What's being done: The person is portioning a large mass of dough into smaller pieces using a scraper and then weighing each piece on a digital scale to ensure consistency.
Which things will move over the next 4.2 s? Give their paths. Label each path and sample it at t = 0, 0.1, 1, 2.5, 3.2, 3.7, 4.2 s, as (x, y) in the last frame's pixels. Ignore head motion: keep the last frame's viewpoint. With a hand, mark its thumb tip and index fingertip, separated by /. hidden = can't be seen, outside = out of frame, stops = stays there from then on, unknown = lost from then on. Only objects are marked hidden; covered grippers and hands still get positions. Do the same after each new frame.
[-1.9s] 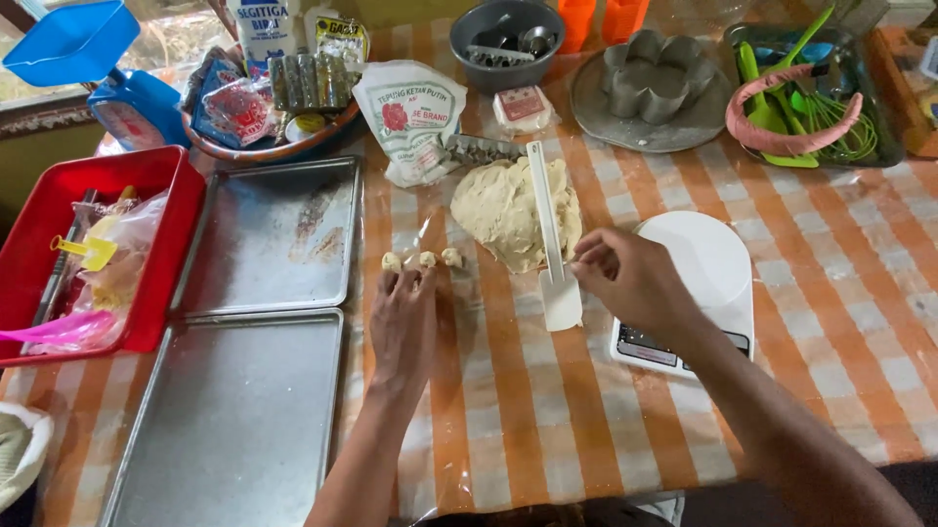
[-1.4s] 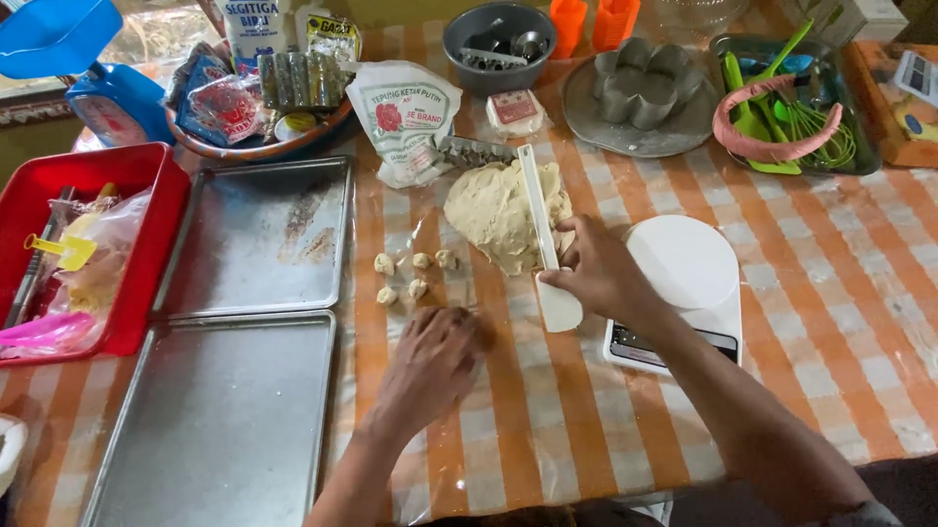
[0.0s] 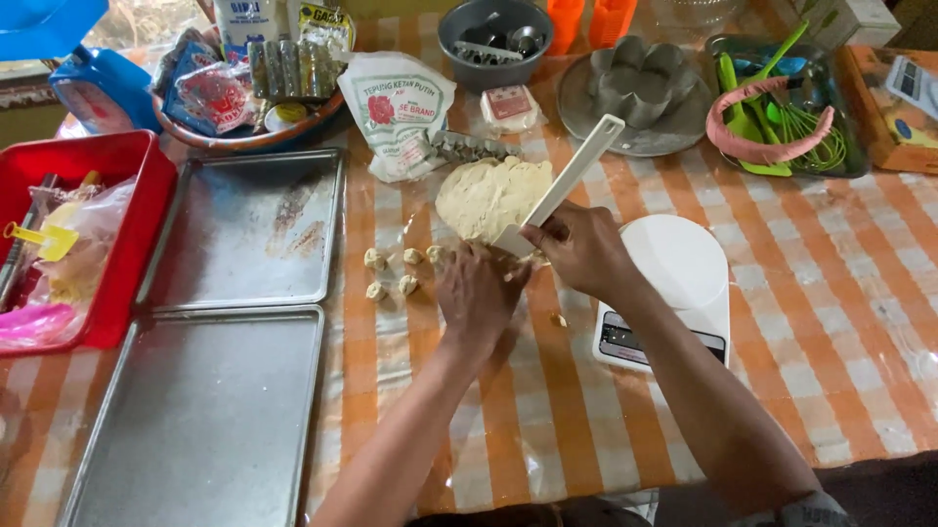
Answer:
white plastic spatula: (558, 190) (567, 191) (557, 194) (540, 217) (531, 226) stops
small dough piece: hidden hidden hidden (491, 282) (494, 276) (495, 265) (497, 253)
left hand: (532, 265)/(491, 267) (527, 269)/(488, 262) (490, 283)/(482, 279) (481, 301)/(473, 296) (493, 286)/(488, 291) (491, 264)/(498, 281) (501, 271)/(486, 246)
right hand: (519, 229)/(540, 240) (522, 235)/(540, 248) (523, 233)/(538, 250) (519, 260)/(544, 281) (530, 265)/(540, 253) (489, 286)/(483, 269) (510, 261)/(487, 228)

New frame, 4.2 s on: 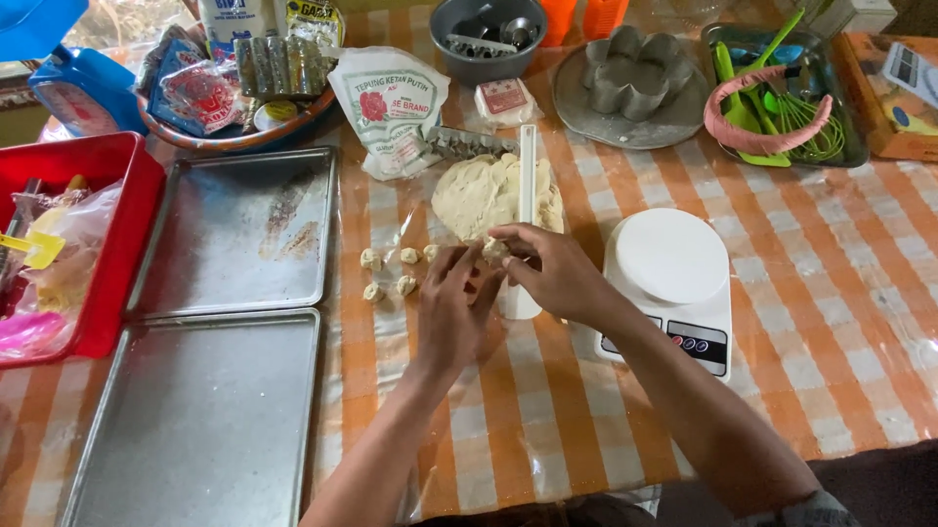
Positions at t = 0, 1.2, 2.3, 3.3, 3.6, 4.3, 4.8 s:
small dough piece: (494, 250) hidden (675, 248) (675, 248) (675, 248) (672, 250) (556, 272)
left hand: (499, 269)/(483, 244) (465, 335)/(455, 283) (445, 347)/(440, 320) (445, 346)/(440, 319) (443, 347)/(441, 320) (444, 346)/(441, 322) (441, 351)/(441, 334)
right hand: (508, 259)/(483, 226) (580, 211)/(571, 202) (758, 205)/(735, 223) (743, 206)/(727, 226) (718, 216)/(724, 232) (666, 261)/(678, 239) (554, 285)/(553, 266)

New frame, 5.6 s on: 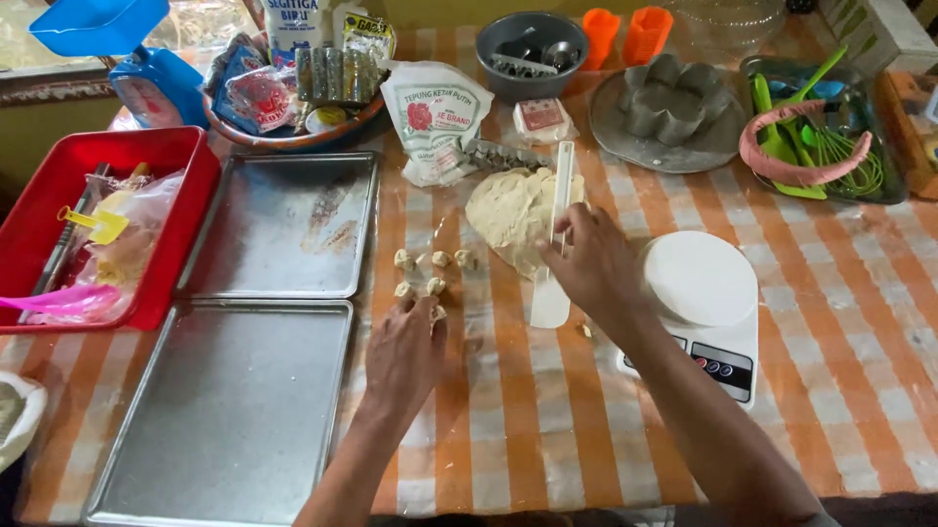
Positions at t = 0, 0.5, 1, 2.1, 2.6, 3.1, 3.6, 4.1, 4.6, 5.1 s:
white plastic spatula: (558, 234) (565, 232) (630, 175) (572, 209) (577, 234) (569, 237) (566, 233) (571, 230) (547, 246) (546, 244)
small dough piece: (438, 312) hidden hidden hidden (473, 282) stops
small dough piece: hidden hidden hidden hidden (524, 289) (517, 286) (521, 286) (519, 290) (521, 274) (522, 267)
left hand: (443, 321)/(440, 305) (464, 283)/(463, 282) (559, 274)/(522, 281) (513, 304)/(514, 291) (534, 320)/(519, 314) (514, 308)/(503, 309) (523, 320)/(508, 316) (520, 299)/(505, 312) (513, 282)/(509, 278) (523, 275)/(532, 274)
right hand: (541, 244)/(560, 236) (554, 245)/(578, 210) (588, 199)/(611, 201) (545, 230)/(564, 237) (555, 248)/(575, 266) (537, 248)/(553, 253) (535, 248)/(554, 252) (540, 250)/(565, 261) (548, 246)/(557, 222) (534, 274)/(527, 253)

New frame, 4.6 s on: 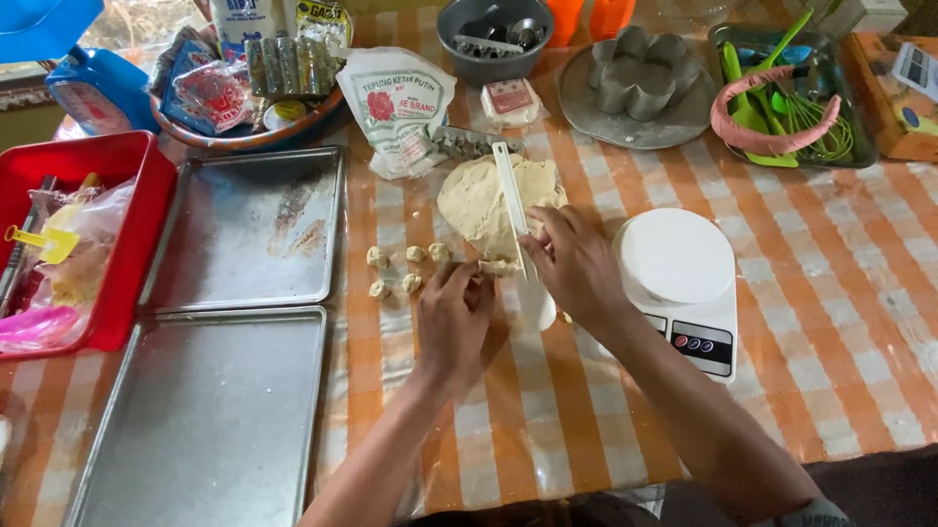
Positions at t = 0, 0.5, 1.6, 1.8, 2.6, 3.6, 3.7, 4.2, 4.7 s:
small dough piece: (497, 268) (495, 261) (506, 267) (506, 266) (505, 261) (515, 265) (519, 261) (691, 229) (680, 240)
left hand: (489, 277)/(485, 273) (496, 270)/(506, 268) (496, 275)/(502, 273) (502, 285)/(507, 276) (509, 272)/(501, 256) (507, 282)/(504, 269) (504, 282)/(505, 262) (476, 326)/(471, 320) (465, 315)/(456, 320)
right hand: (522, 238)/(530, 212) (508, 268)/(500, 247) (563, 237)/(549, 217) (554, 241)/(538, 216) (514, 263)/(504, 247) (502, 280)/(505, 257) (515, 264)/(513, 247) (675, 228)/(680, 219) (717, 220)/(715, 215)

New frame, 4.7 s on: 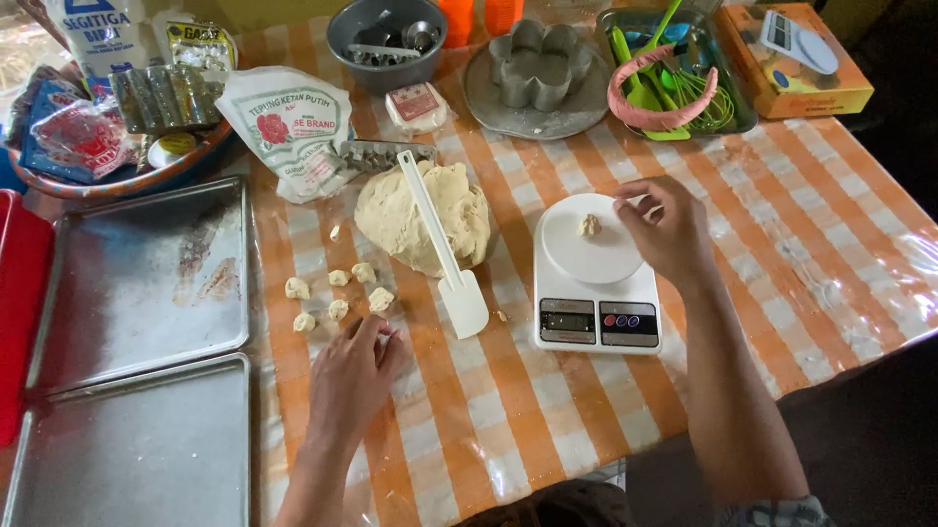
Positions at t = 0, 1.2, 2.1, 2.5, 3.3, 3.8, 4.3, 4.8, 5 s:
white plastic spatula: (441, 244) (441, 244) (441, 244) (441, 244) (440, 245) (440, 243) (439, 244) (462, 205) (544, 158)
small dough piece: (589, 225) (589, 225) (589, 226) (459, 285) (290, 350) (268, 322) (260, 299) (254, 304) (251, 307)
left hand: (393, 336)/(385, 342) (426, 344)/(414, 347) (426, 338)/(420, 352) (465, 296)/(452, 273) (296, 360)/(290, 350) (264, 330)/(265, 328) (280, 311)/(265, 310) (288, 299)/(285, 308) (444, 306)/(427, 308)
right hand: (619, 202)/(617, 197) (608, 203)/(611, 211) (577, 241)/(586, 211) (470, 316)/(455, 269) (431, 270)/(449, 248) (433, 269)/(447, 238) (433, 270)/(445, 235) (444, 252)/(465, 244) (499, 195)/(511, 192)

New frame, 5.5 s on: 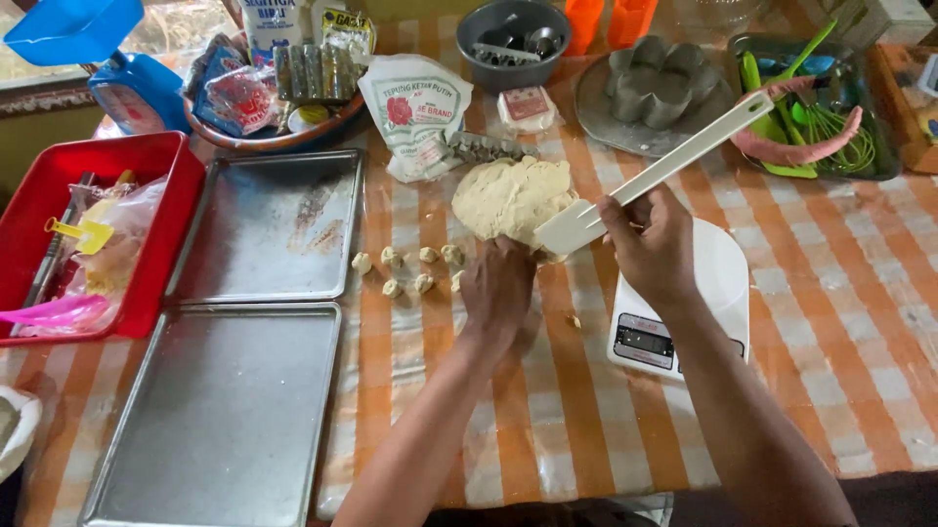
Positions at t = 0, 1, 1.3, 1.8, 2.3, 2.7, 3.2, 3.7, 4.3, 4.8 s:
white plastic spatula: (654, 173) (539, 223) (590, 207) (572, 230) (557, 230) (553, 227) (563, 222) (563, 221) (595, 206) (601, 212)
left hand: (537, 257)/(508, 261) (510, 287)/(508, 288) (508, 303)/(505, 298) (514, 305)/(508, 292) (512, 303)/(506, 291) (517, 306)/(511, 297) (530, 303)/(509, 300) (511, 290)/(498, 297) (521, 296)/(508, 280) (535, 299)/(512, 287)
right hand: (605, 200)/(621, 207) (516, 241)/(543, 257) (547, 230)/(573, 253) (540, 254)/(567, 274) (524, 253)/(554, 264) (518, 243)/(540, 254) (526, 247)/(558, 270) (528, 248)/(551, 267) (563, 242)/(580, 256) (564, 246)/(583, 256)

